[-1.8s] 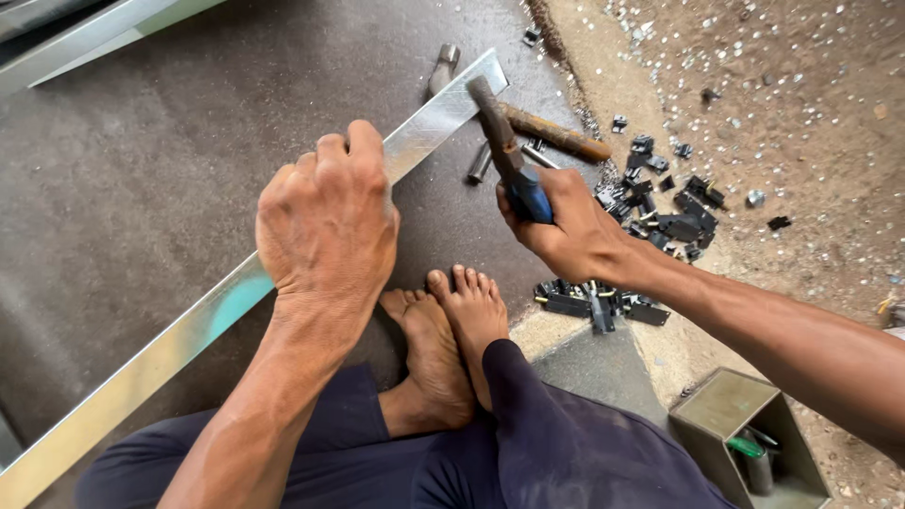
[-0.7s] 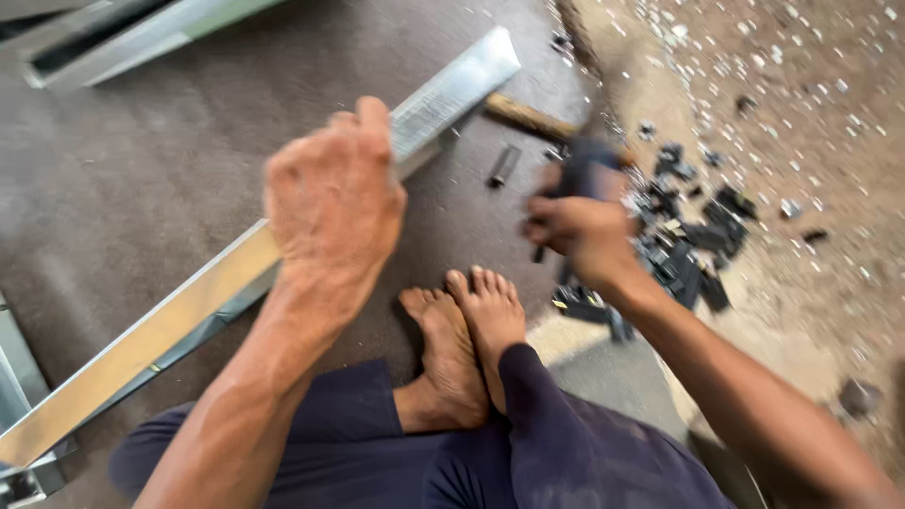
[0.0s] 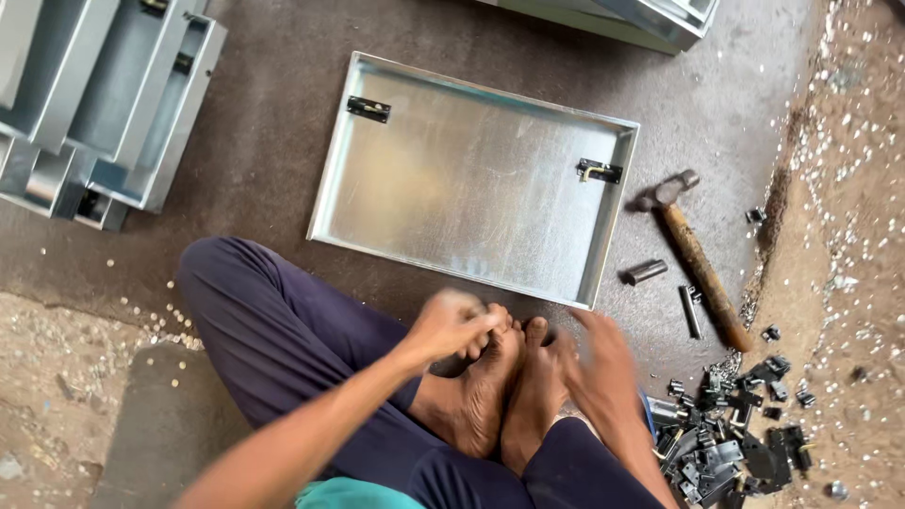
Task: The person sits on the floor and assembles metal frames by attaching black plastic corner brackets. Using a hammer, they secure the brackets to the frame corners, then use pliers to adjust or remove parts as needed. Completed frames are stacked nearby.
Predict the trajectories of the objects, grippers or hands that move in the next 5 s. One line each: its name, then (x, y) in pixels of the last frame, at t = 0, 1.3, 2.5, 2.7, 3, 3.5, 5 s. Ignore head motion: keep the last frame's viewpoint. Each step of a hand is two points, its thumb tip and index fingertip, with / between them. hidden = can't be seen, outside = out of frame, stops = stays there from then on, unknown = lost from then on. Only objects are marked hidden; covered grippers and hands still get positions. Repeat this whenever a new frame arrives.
shallow galvanized metal tray: (474, 181) outside hidden hidden hidden hidden hidden
shallow galvanized metal tray: hidden outside outside (497, 114) (458, 178) (436, 183) (436, 183)
black latch bracket with pin: hidden hidden hidden hidden hidden (539, 327) (508, 245)
thick steel cylindrical punch: (643, 271) hidden (599, 335) (676, 384) stops
left hand: (496, 320)/(489, 329) outside outside (454, 247)/(444, 244) (487, 304)/(481, 279) (560, 344)/(556, 333) (496, 250)/(512, 227)
right hand: (566, 341)/(575, 309) (361, 132)/(355, 122) (611, 320)/(625, 298) (626, 369)/(639, 354) (662, 437)/(693, 425) (667, 479)/(665, 453) (619, 325)/(623, 321)

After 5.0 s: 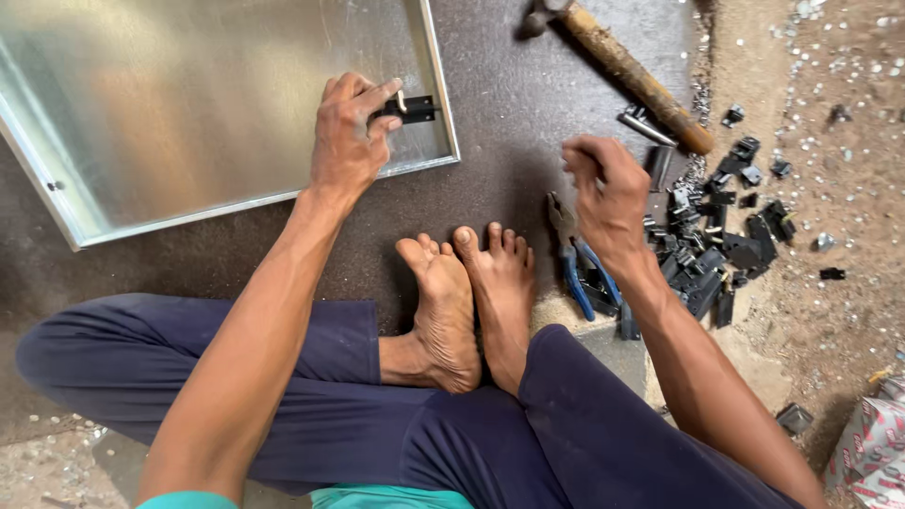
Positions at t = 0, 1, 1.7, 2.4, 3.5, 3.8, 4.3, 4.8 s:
wooden-handled ball-peen hammer: (618, 64) (618, 64) (605, 49) (512, 143) (702, 222) (604, 214) (785, 200) (592, 150)
black latch bracket with pin: (406, 110) (424, 99) (448, 85) (448, 89) stops
thin steel punch: (646, 129) (646, 129) (646, 129) (646, 129) (666, 130) (434, 23) (460, 61) (443, 54)
left hand: (397, 121)/(400, 82) (415, 112)/(411, 96) (443, 102)/(433, 82) (434, 93)/(424, 91) (630, 125)/(647, 124) (441, 33)/(445, 31) (456, 74)/(463, 56) (462, 56)/(464, 51)
right hand: (569, 152)/(573, 144) (444, 107)/(463, 112) (617, 74)/(645, 61) (529, 213)/(528, 226) (671, 297)/(646, 322) (611, 277)/(599, 307) (623, 240)/(609, 251) (616, 226)/(612, 257)

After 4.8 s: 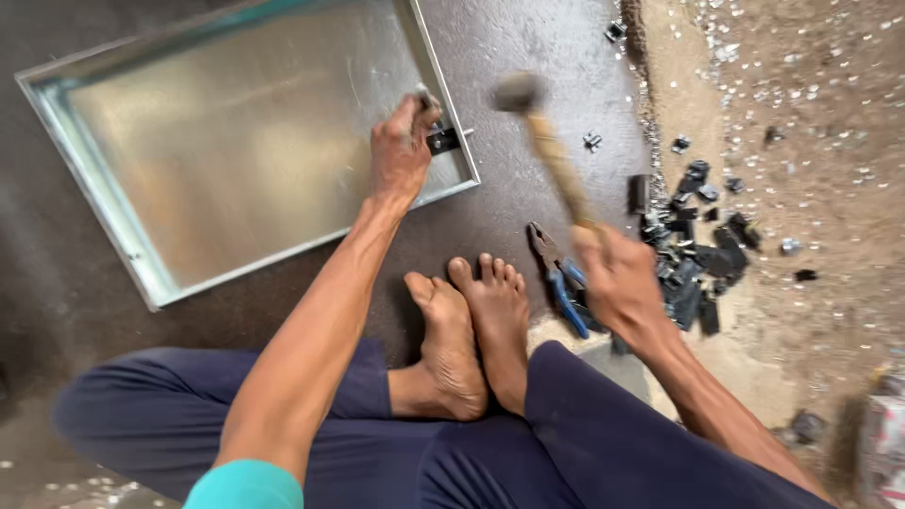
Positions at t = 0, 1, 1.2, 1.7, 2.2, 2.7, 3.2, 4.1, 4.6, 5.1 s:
shallow galvanized metal tray: (254, 141) (254, 141) (254, 141) (254, 141) (254, 141) (254, 141) (254, 141) (221, 142) (259, 158) (201, 148)
wooden-handled ball-peen hammer: (559, 170) (564, 190) (568, 152) (554, 126) (564, 216) (606, 243) (606, 243) (606, 243) (593, 235) (489, 187)
thin steel punch: (424, 103) (620, 248) stops
thick steel cylindrical punch: (639, 194) (418, 87) (436, 103) (445, 99) (439, 119) hidden hidden hidden hidden (577, 236)
left hand: (441, 103)/(442, 99) (425, 102)/(420, 74) (422, 118)/(431, 99) (435, 116)/(438, 90) (437, 122)/(443, 117) (476, 194)/(437, 137) (458, 202)/(425, 139) (397, 144)/(364, 137) (413, 201)/(395, 193) (413, 197)/(403, 192)
right hand: (588, 232)/(590, 262) (578, 255)/(572, 286) (583, 237)/(581, 263) (578, 210)/(572, 237) (587, 272)/(591, 285) (664, 165)/(669, 160) (647, 181)/(649, 184) (436, 144)/(445, 102) (602, 269)/(630, 271) (518, 252)/(520, 272)

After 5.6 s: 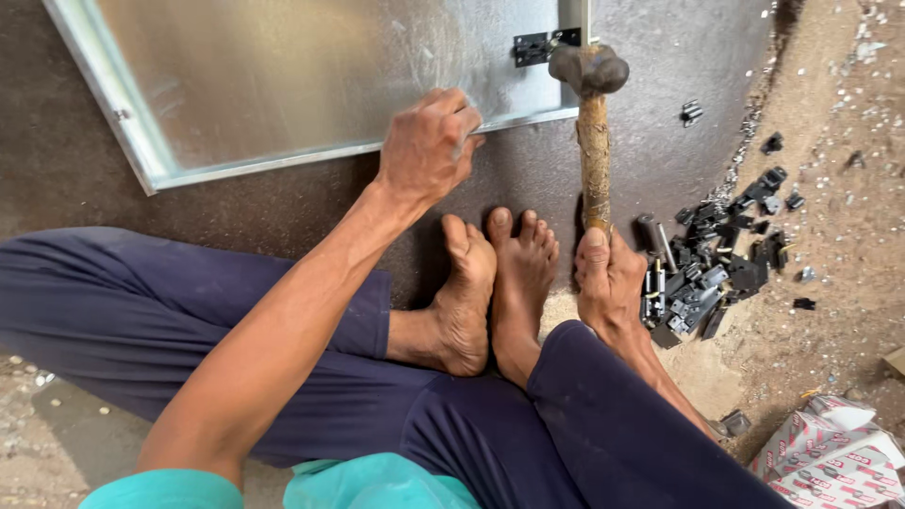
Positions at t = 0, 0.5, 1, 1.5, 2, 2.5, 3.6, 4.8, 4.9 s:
shallow galvanized metal tray: (325, 49) (325, 49) (325, 49) (325, 49) (325, 49) outside (327, 29) (299, 26) (299, 26)
wooden-handled ball-peen hammer: (594, 153) (574, 164) (594, 163) (645, 128) (615, 187) (647, 157) (634, 185) stops
black latch bracket with pin: hidden hidden hidden hidden hidden hidden (712, 239) (581, 202) (493, 133)
left hand: (478, 138)/(473, 126) (495, 155)/(473, 133) (522, 40)/(495, 15) (518, 34)/outside (526, 32)/outside (478, 127)/(460, 90) (437, 197)/(424, 152) (561, 214)/(575, 192) (487, 151)/(496, 130)
right hand: (597, 234)/(586, 263) (586, 229)/(578, 260) (595, 241)/(578, 258) (623, 234)/(603, 252) (616, 255)/(602, 273) (630, 220)/(652, 204) (688, 237)/(696, 224) (660, 259)/(647, 260) (659, 264)/(655, 270)

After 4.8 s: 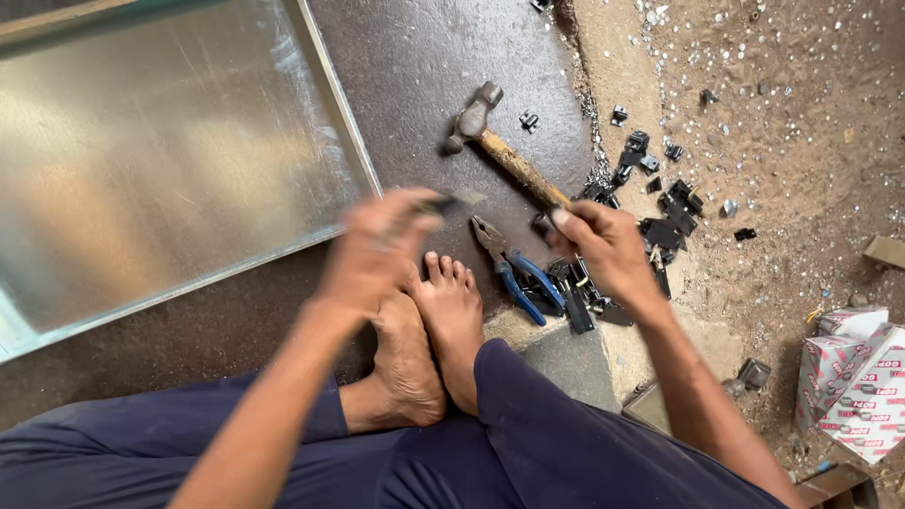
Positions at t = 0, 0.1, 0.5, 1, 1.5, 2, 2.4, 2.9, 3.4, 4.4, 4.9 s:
wooden-handled ball-peen hammer: (520, 170) (520, 170) (520, 170) (520, 170) (520, 170) (520, 170) (520, 170) (520, 170) (520, 170) (433, 99) (404, 103)
black latch bracket with pin: (445, 204) (347, 177) (271, 190) (292, 197) (273, 102) (262, 18) (245, 16) (252, 27) outside (262, 37) (268, 47)
left hand: (432, 221)/(436, 198) (349, 195)/(351, 176) (284, 204)/(273, 186) (292, 227)/(286, 211) (272, 146)/(267, 137) (296, 87)/(295, 81) (304, 86)/(301, 78) (319, 91)/(308, 77) (326, 74)/(312, 55) (325, 77)/(313, 69) (324, 76)/(314, 76)
right hand: (557, 222)/(552, 227) (571, 225)/(576, 232) (554, 107)/(555, 108) (477, 231)/(477, 225) (574, 77)/(585, 64) (539, 33)/(538, 32) (348, 44)/(331, 6) (348, 61)/(355, 40) (350, 68)/(363, 62) (455, 167)/(468, 192) (432, 149)/(446, 172)

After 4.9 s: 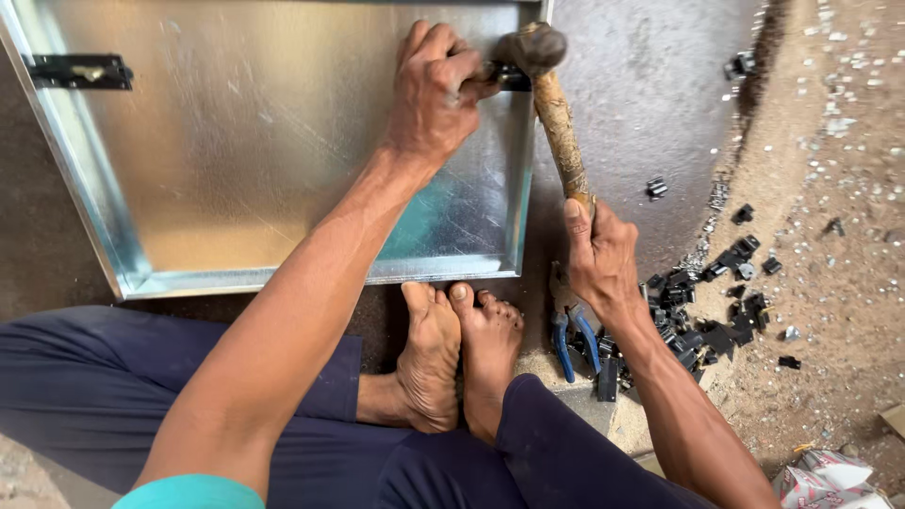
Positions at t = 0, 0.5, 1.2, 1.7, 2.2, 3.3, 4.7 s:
wooden-handled ball-peen hammer: (560, 134) (833, 202) (831, 222) (653, 211) (663, 216) (633, 127) (621, 205)
black latch bracket with pin: (506, 76) (555, 81) stops
thin steel punch: hidden hidden (617, 232) (551, 164) hidden (542, 29) (595, 162)
thick steel cylindrical punch: (625, 292) (625, 292) (625, 292) (625, 292) hidden hidden (544, 11)
left hand: (495, 76)/(485, 72) (622, 259)/(636, 256) (638, 229)/(649, 219) (534, 134)/(571, 104) (603, 215)/(616, 217) (541, 35)/(555, 25) (538, 26)/outside
right hand: (582, 207)/(576, 227) (775, 290)/(725, 310) (775, 306)/(729, 323) (652, 284)/(635, 311) (654, 280)/(631, 300) (658, 229)/(641, 257) (629, 280)/(614, 311)

